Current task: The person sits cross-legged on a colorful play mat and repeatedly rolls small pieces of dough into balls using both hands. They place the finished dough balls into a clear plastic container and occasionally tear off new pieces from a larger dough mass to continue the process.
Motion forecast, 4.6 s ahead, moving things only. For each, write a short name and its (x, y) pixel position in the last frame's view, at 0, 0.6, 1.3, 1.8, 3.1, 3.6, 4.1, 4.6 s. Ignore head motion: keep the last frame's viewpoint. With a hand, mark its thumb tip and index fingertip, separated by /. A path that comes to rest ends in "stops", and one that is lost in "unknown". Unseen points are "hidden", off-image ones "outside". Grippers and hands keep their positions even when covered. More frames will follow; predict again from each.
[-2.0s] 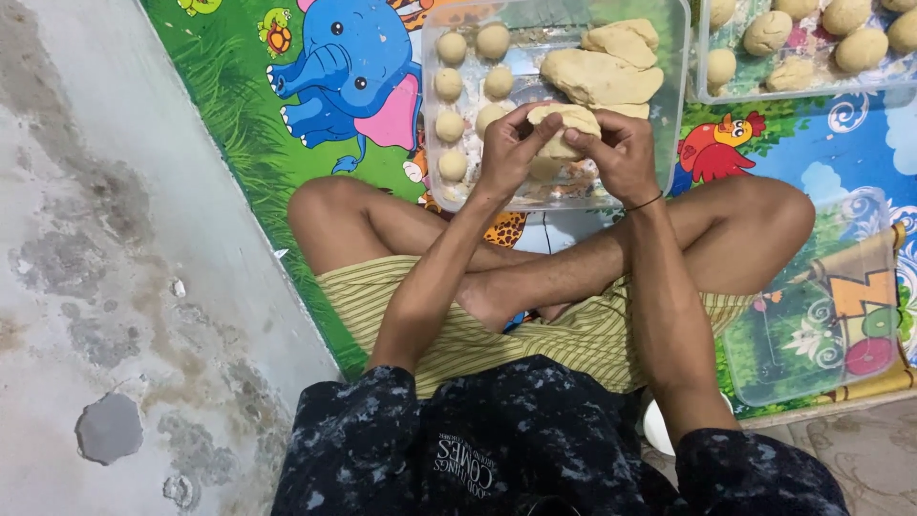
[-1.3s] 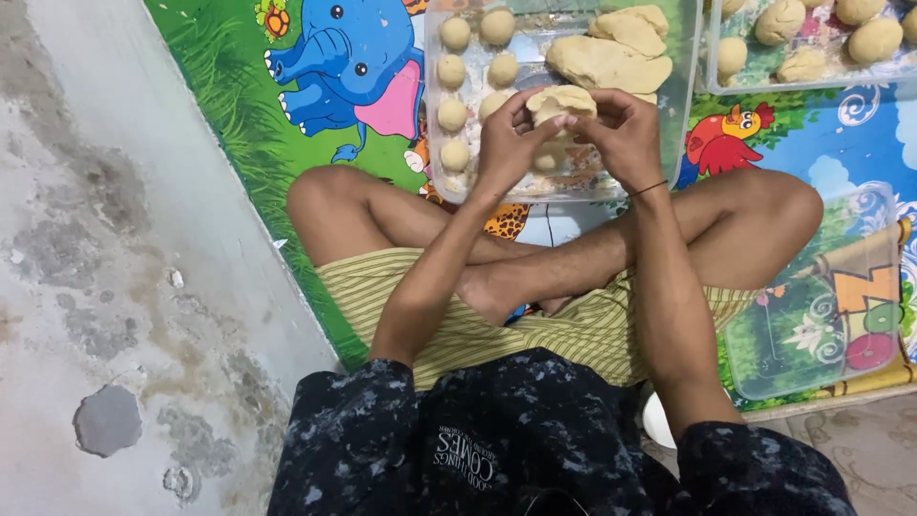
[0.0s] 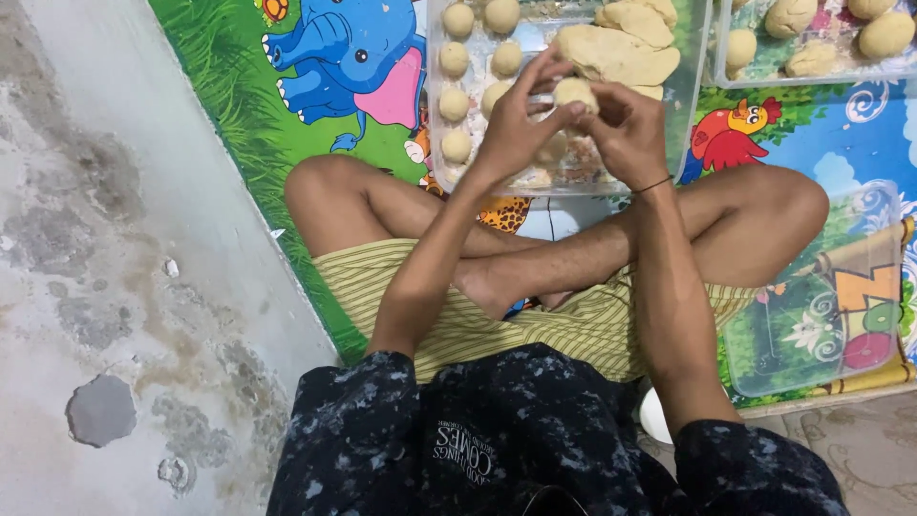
small piece of pale yellow dough: (575, 97) (595, 125) (586, 139) (584, 95) (611, 116) (622, 127) (634, 130) (628, 118)
left hand: (581, 105)/(555, 42) (592, 97)/(596, 114) (576, 78)/(572, 130) (604, 124)/(575, 61) (606, 141)/(603, 107) (597, 133)/(604, 113) (600, 139)/(607, 121) (601, 143)/(605, 123)
right hand: (568, 113)/(574, 87) (629, 78)/(629, 124) (605, 83)/(601, 127) (609, 71)/(616, 117) (619, 69)/(636, 108) (651, 62)/(629, 109) (675, 63)/(650, 109) (675, 59)/(646, 103)

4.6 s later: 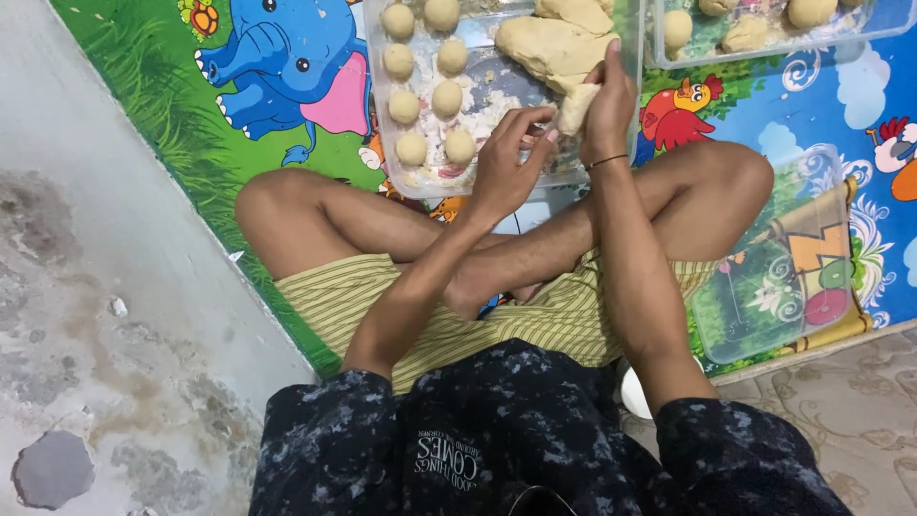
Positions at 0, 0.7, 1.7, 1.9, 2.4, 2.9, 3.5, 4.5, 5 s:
small piece of pale yellow dough: (577, 106) (516, 97) (507, 103) (506, 101) (511, 107) (542, 93) (596, 118) (572, 68) (596, 92)
left hand: (552, 133)/(555, 113) (531, 115)/(499, 68) (529, 120)/(508, 86) (529, 113)/(515, 100) (541, 126)/(531, 105) (548, 122)/(528, 88) (548, 146)/(557, 128) (569, 170)/(576, 159) (565, 167)/(572, 158)
right hand: (616, 44)/(593, 89) (516, 102)/(524, 80) (506, 118)/(518, 97) (506, 111)/(532, 76) (507, 111)/(510, 85) (568, 55)/(542, 53) (628, 40)/(623, 90) (585, 57)/(594, 61) (604, 50)/(609, 49)

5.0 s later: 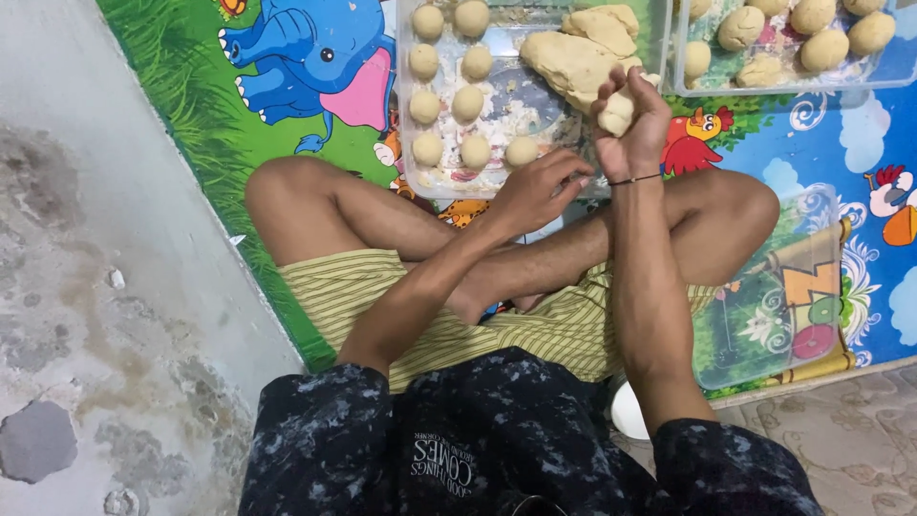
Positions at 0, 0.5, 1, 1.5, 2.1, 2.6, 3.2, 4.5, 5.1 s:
small piece of pale yellow dough: (618, 112) (627, 108) (635, 112) (602, 107) (614, 112) (630, 119) (619, 116) (626, 107) (632, 138)
right hand: (630, 72)/(635, 72) (653, 63)/(628, 100) (642, 79)/(634, 114) (642, 73)/(598, 76) (625, 75)/(622, 57) (652, 67)/(635, 94) (639, 68)/(625, 99) (648, 71)/(639, 68) (686, 67)/(657, 118)

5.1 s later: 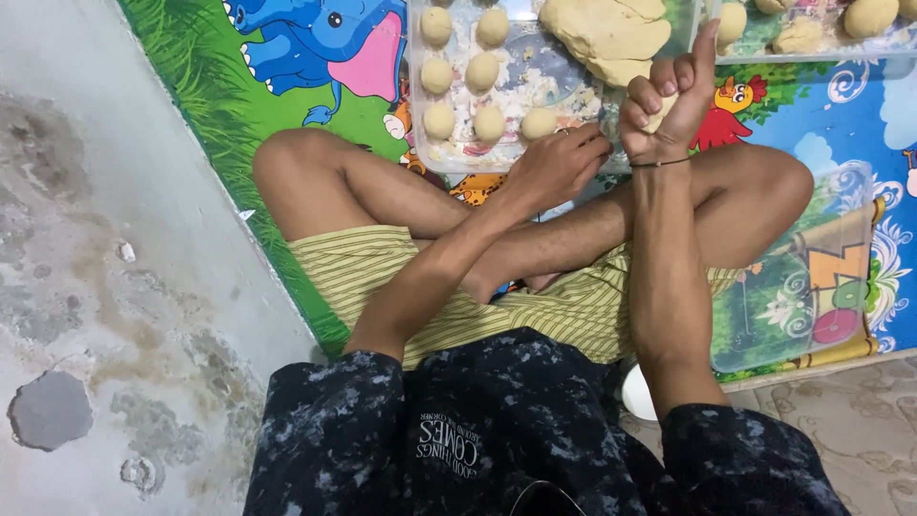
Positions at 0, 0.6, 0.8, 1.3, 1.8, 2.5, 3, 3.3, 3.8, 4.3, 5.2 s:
small piece of pale yellow dough: (658, 109) (631, 71) (656, 74) (661, 99) (661, 100) (644, 86) (650, 76) (637, 84) (643, 116) (634, 67) (653, 111)
right hand: (722, 29)/(686, 87) (651, 42)/(649, 48) (680, 31)/(656, 41) (710, 26)/(680, 70) (692, 33)/(672, 84) (660, 37)/(650, 45) (659, 43)/(659, 45) (647, 49)/(660, 39) (667, 45)/(673, 95) (645, 43)/(645, 47) (702, 28)/(672, 96)

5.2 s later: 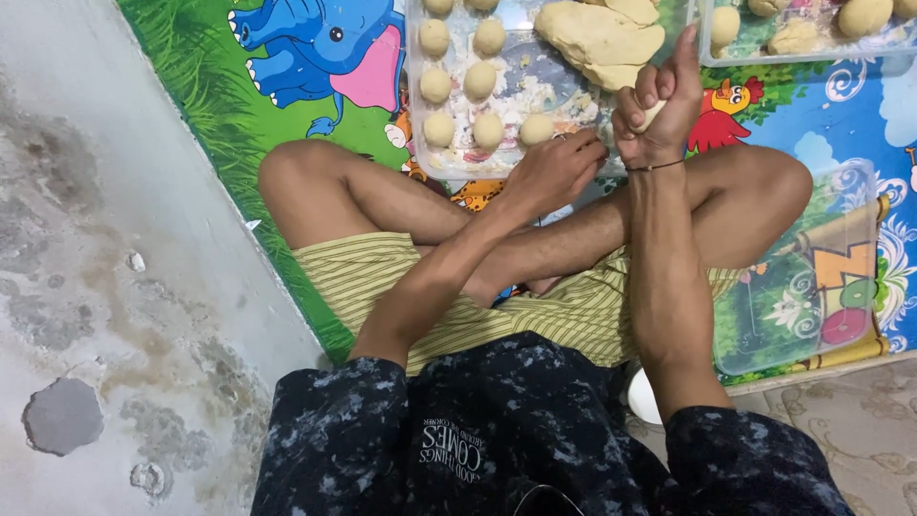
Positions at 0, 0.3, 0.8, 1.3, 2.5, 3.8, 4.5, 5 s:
small piece of pale yellow dough: (649, 115) (646, 86) (633, 85) (655, 108) (655, 107) (661, 108) (645, 86) (660, 107)
right hand: (694, 33)/(667, 100) (685, 36)/(655, 61) (647, 50)/(646, 50) (700, 31)/(672, 85) (695, 33)/(669, 82) (677, 45)/(671, 93) (666, 46)/(652, 52) (693, 38)/(677, 81)

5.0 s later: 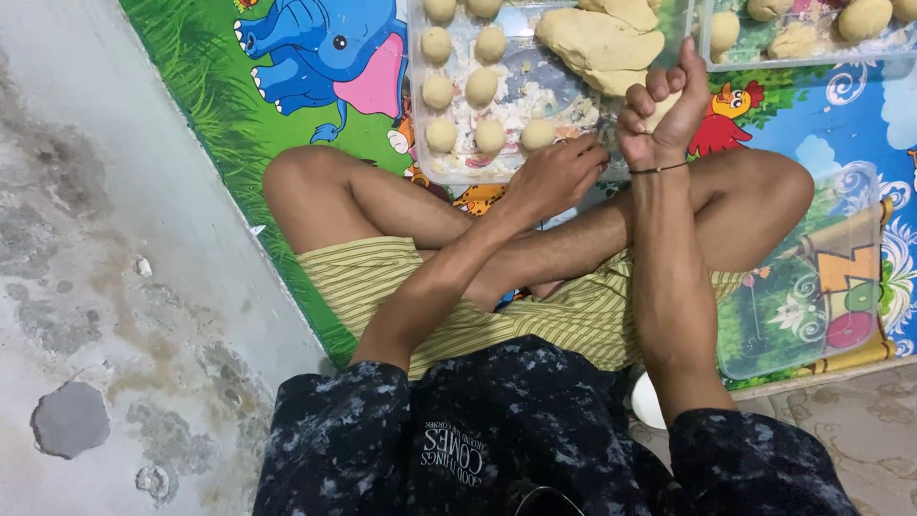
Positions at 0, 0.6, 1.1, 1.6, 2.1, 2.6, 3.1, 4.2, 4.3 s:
small piece of pale yellow dough: (661, 110) (636, 86) (635, 106) (647, 115) (638, 97) (633, 102) (630, 109) (545, 114) (534, 126)
left hand: (598, 165)/(600, 163) (599, 167)/(600, 163) (592, 167)/(595, 166) (595, 169)/(595, 166) (595, 170)/(595, 166) (594, 169)/(595, 167) (596, 170)/(593, 168) (539, 98)/(548, 91) (531, 96)/(550, 110)
right hand: (692, 42)/(678, 84) (652, 60)/(655, 61) (653, 69)/(637, 69) (667, 74)/(653, 93) (649, 72)/(643, 70) (645, 71)/(633, 72) (644, 75)/(629, 76) (593, 85)/(572, 84) (605, 83)/(585, 79)

